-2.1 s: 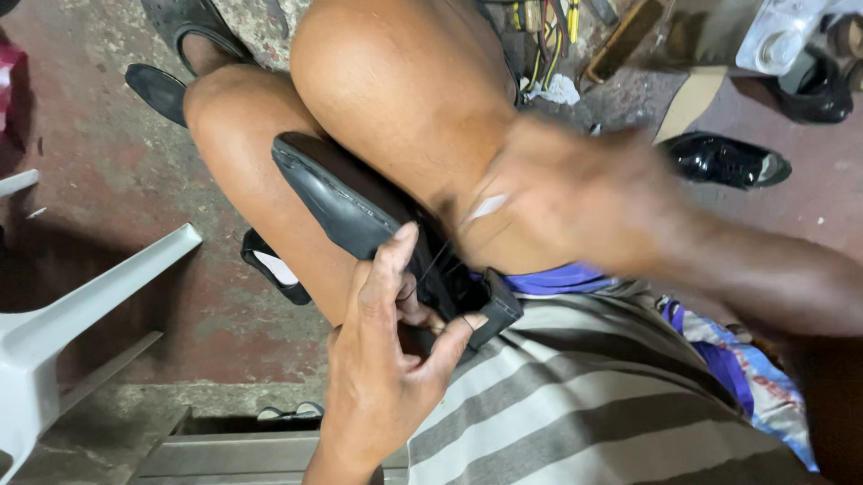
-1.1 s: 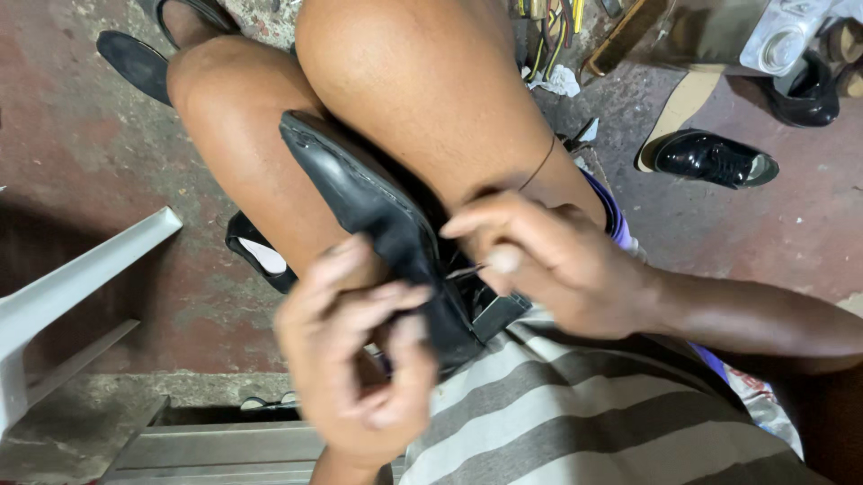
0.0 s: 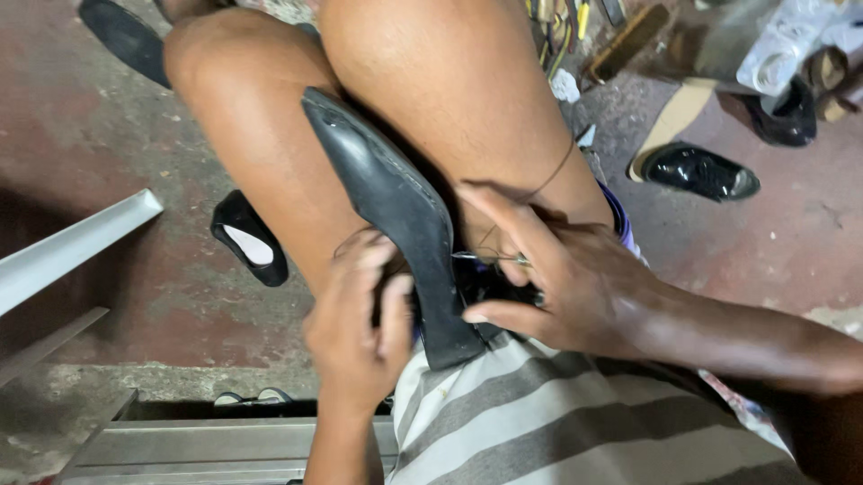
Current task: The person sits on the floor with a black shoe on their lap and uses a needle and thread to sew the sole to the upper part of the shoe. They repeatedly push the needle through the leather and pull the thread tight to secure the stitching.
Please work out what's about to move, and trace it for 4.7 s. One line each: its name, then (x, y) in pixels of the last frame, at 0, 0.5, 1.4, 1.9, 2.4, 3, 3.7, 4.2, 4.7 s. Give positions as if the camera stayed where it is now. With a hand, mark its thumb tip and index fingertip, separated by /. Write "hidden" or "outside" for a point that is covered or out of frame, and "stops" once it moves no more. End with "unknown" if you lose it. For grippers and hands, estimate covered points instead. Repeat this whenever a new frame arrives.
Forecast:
black block-heeled shoe: (411, 232) (405, 235) (403, 222) (403, 221) (409, 232) (410, 229) (425, 286) (423, 267) (427, 247)
stitching awl needle: (506, 260) (476, 265) (519, 205) (511, 207) (522, 191) (626, 190) (441, 307) (445, 283) (466, 255)
black sewing thread: (542, 186) (543, 192) (547, 162) (553, 160) (549, 150) (507, 200) (544, 174) stops
left hand: (385, 275)/(376, 253) (363, 263)/(368, 282) (420, 270)/(393, 277) (421, 266)/(364, 293) (386, 281)/(350, 299) (451, 293)/(413, 260) (403, 336)/(393, 285) (413, 322)/(397, 272) (429, 309)/(423, 262)
right hand: (485, 317)/(474, 190) (480, 291)/(489, 251) (491, 229)/(516, 243) (469, 234)/(499, 242) (484, 209)/(505, 227) (625, 167)/(582, 160) (499, 310)/(457, 294) (497, 291)/(459, 270) (514, 270)/(477, 243)

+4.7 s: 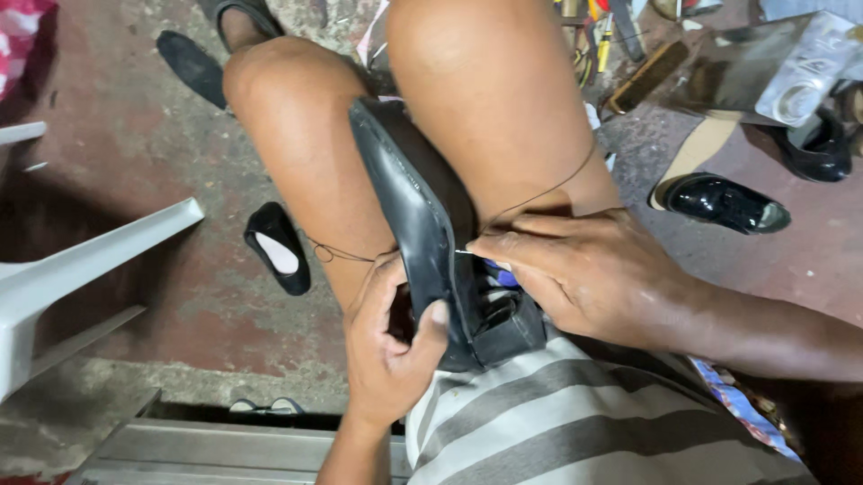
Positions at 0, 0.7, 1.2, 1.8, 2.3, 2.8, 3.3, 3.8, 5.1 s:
black block-heeled shoe: (434, 242) (433, 230) (432, 223) (444, 213) (524, 199) (493, 204) (433, 224) (406, 230) (420, 213)
stitching awl needle: (469, 252) (463, 246) (452, 239) hidden hidden (562, 232) hidden hidden hidden
black sewing thread: (546, 191) (546, 191) (546, 191) (319, 216) (490, 266) (462, 277) (365, 268) (523, 188) (521, 250)
left hand: (433, 301)/(429, 257) (424, 284)/(405, 255) (419, 271)/(393, 259) (420, 277)/(401, 243) (363, 300)/(338, 274) (326, 325)/(340, 331) (410, 268)/(413, 247) (402, 273)/(394, 259) (492, 268)/(489, 244)
right hand: (514, 268)/(480, 241) (496, 249)/(471, 237) (469, 250)/(453, 231) (478, 237)/(472, 235) (547, 233)/(558, 230) (541, 238)/(534, 233) (504, 251)/(469, 242) (479, 278)/(465, 256) (526, 275)/(571, 241)

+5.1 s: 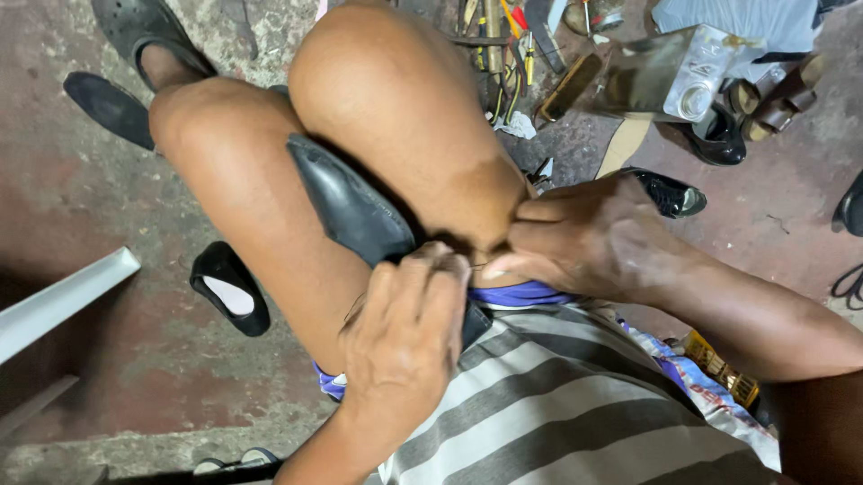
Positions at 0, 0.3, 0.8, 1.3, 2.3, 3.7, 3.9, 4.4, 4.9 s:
stitching awl needle: hidden (492, 286) (452, 291) (471, 297) (449, 302) (449, 265) (459, 271) (441, 277) (705, 112)
black sewing thread: (483, 263) (463, 285) (390, 284) (455, 304) (477, 200) (329, 298) (340, 295) (511, 201) (500, 236)
left hand: (461, 287)/(455, 264) (423, 285)/(415, 271) (384, 301)/(383, 260) (465, 318)/(412, 232) (449, 310)/(386, 239) (273, 302)/(250, 338) (308, 299)/(278, 286) (381, 288)/(369, 286) (365, 278)/(360, 292)
right hand: (492, 288)/(529, 251) (468, 319)/(454, 266) (474, 293)/(451, 259) (462, 304)/(456, 290) (495, 278)/(466, 252) (402, 315)/(402, 214) (421, 321)/(420, 208) (458, 304)/(449, 245) (649, 126)/(648, 92)

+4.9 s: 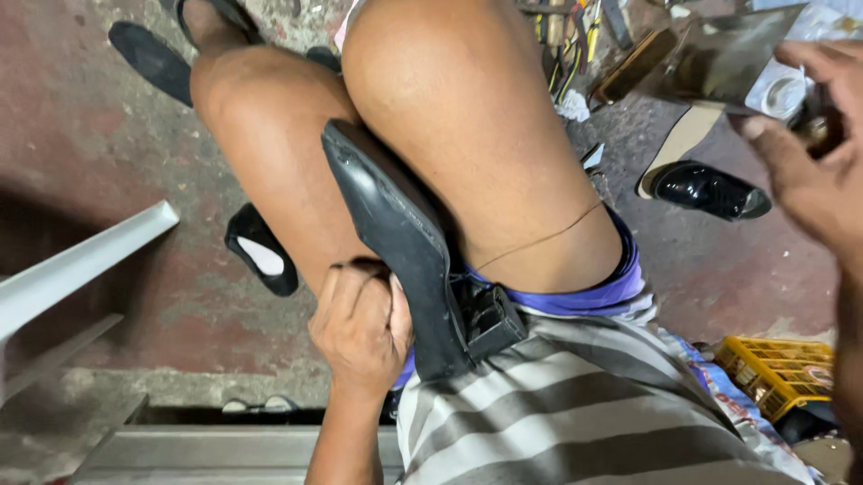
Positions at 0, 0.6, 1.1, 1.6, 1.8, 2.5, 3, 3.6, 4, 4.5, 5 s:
black block-heeled shoe: (415, 256) (416, 260) (412, 251) (412, 252) (419, 248) (400, 310) (417, 308) (429, 292) (426, 281) (431, 275) (428, 261)
stitching awl needle: (806, 124) (597, 161) (521, 213) (533, 212) (538, 200) (515, 270) (424, 321) (442, 303) (461, 285) (468, 278) (460, 271)
black sewing thread: (539, 240) (529, 252) (472, 272) (480, 263) (482, 256) (528, 195) stops
left hand: (393, 274)/(387, 288) (405, 303)/(396, 286) (413, 288)/(368, 309) (405, 283)/(356, 314) (420, 310)/(369, 286) (358, 338)/(365, 288) (392, 338)/(390, 291) (408, 322)/(403, 282) (406, 332)/(417, 289) (414, 318)/(418, 288) (420, 301)/(397, 293)
right hand: (731, 132)/(739, 93) (590, 216)/(571, 239) (506, 244)/(527, 265) (486, 235)/(525, 253) (500, 218)/(522, 240) (531, 272)/(506, 254) (482, 329)/(438, 308) (492, 313)/(450, 293) (507, 300)/(471, 274) (500, 280)/(474, 269) (493, 276)/(466, 260)

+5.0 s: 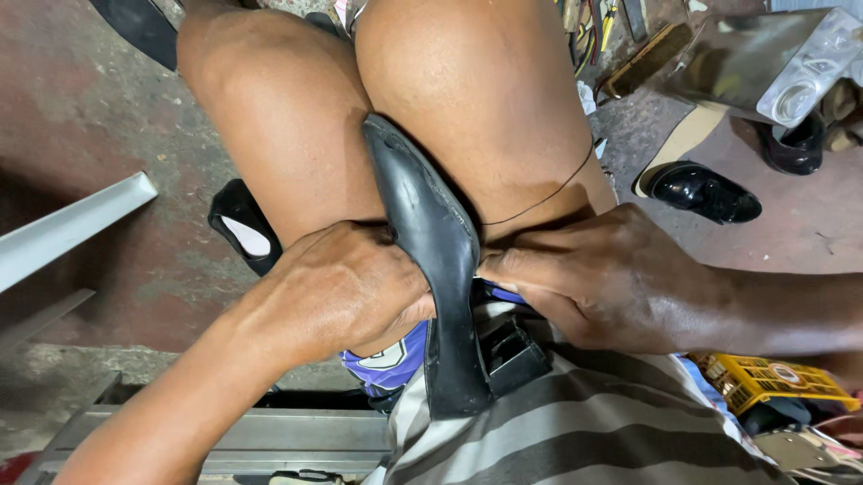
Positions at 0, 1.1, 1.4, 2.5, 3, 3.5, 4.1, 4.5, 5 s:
black block-heeled shoe: (445, 263) (455, 265) (479, 250) (456, 255) (454, 258) (450, 261) (439, 268) (451, 256) (437, 273)
stitching awl needle: (481, 276) hidden hidden hidden hidden hidden (561, 253) (555, 270) (546, 295)
black sewing thread: (542, 199) (408, 253) (368, 292) (336, 304) (331, 317) (539, 197) (510, 246) (543, 200) (523, 302)
left hand: (435, 304)/(411, 295) (391, 328)/(378, 307) (244, 306)/(243, 307) (427, 294)/(430, 271) (435, 287)/(428, 271) (434, 286)/(437, 268) (467, 328)/(394, 281) (515, 307)/(517, 288) (415, 332)/(407, 334)
right hand: (516, 283)/(488, 265) (515, 276)/(498, 273) (541, 265)/(511, 255) (522, 269)/(504, 254) (509, 277)/(490, 263) (485, 287)/(509, 259) (557, 273)/(619, 251) (538, 326)/(571, 279) (507, 293)/(494, 246)

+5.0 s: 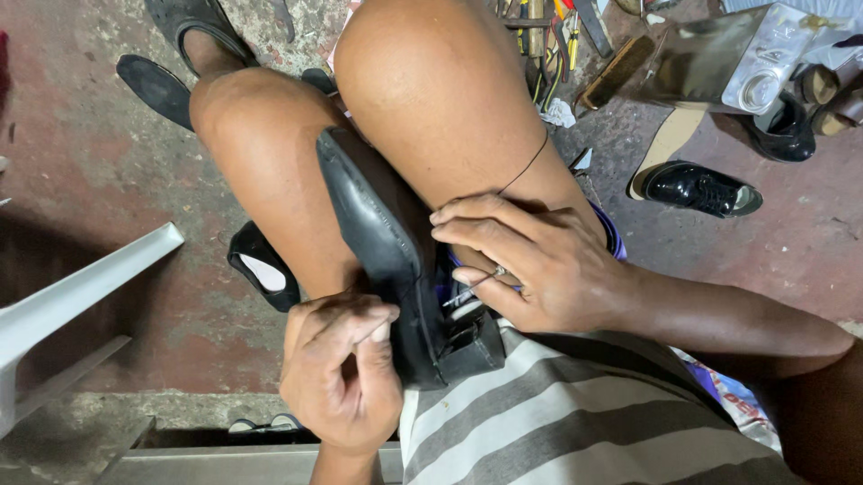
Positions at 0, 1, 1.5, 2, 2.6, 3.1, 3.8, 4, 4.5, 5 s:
black block-heeled shoe: (402, 263) (395, 264) (387, 258) (401, 244) (398, 266) (385, 254) (397, 254) (389, 254) (392, 256) (386, 247)
stitching awl needle: (502, 273) (508, 300) (593, 75) (555, 155) (501, 268) (459, 268) (439, 265) (434, 263) (447, 236) (463, 202)
black sewing thread: (479, 280) (482, 301) (484, 212) (532, 217) (457, 258) (332, 299) (440, 266) (535, 202) (480, 250) (521, 167)
left hand: (381, 312)/(372, 311) (431, 317)/(408, 276) (457, 323)/(385, 248) (467, 308)/(395, 234) (367, 289)/(368, 269) (286, 293)/(282, 345) (391, 292)/(370, 303) (356, 276)/(351, 301) (374, 292)/(362, 282) (380, 288)/(343, 304)
right hand: (469, 277)/(448, 233) (516, 302)/(506, 293) (623, 98)/(665, 71) (674, 110)/(661, 67) (475, 306)/(454, 224) (408, 312)/(411, 217) (452, 338)/(440, 220) (429, 321)/(441, 247) (507, 236)/(507, 254) (459, 232)/(480, 257)

